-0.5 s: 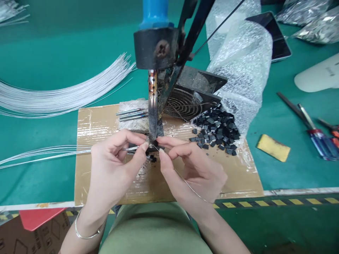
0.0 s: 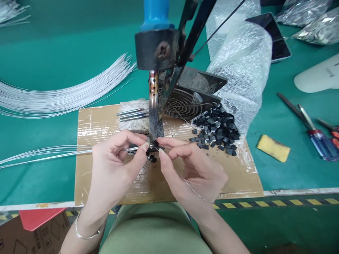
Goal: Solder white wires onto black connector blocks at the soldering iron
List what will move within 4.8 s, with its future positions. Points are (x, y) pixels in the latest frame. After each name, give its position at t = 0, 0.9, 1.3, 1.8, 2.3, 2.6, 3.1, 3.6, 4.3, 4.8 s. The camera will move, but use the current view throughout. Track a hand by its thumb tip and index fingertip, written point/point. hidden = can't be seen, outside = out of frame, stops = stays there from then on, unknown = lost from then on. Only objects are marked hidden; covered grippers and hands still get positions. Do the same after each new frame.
black connector block: (155, 147) (155, 147) (154, 147) (153, 147) (153, 146) (153, 147) (152, 147) (152, 146) (154, 181) (154, 181)
white wire pair: (77, 153) (78, 153) (77, 152) (76, 153) (76, 153) (75, 153) (75, 152) (76, 153) (62, 167) (62, 167)
thin silver solder wire: (186, 183) (185, 183) (184, 183) (184, 183) (184, 183) (184, 184) (184, 183) (184, 183) (229, 159) (221, 155)
left hand: (149, 145)/(150, 149) (148, 145)/(149, 149) (149, 147)/(150, 150) (148, 145)/(149, 150) (149, 148)/(150, 151) (149, 147)/(150, 151) (149, 147)/(150, 151) (149, 148)/(149, 152) (139, 160)/(143, 157) (95, 103)/(95, 102)
right hand: (161, 156)/(165, 163) (161, 157)/(164, 163) (160, 156)/(162, 161) (160, 156)/(162, 161) (160, 155)/(161, 160) (160, 156)/(162, 159) (159, 155)/(160, 158) (159, 157)/(161, 160) (254, 154)/(213, 143) (246, 149)/(206, 143)

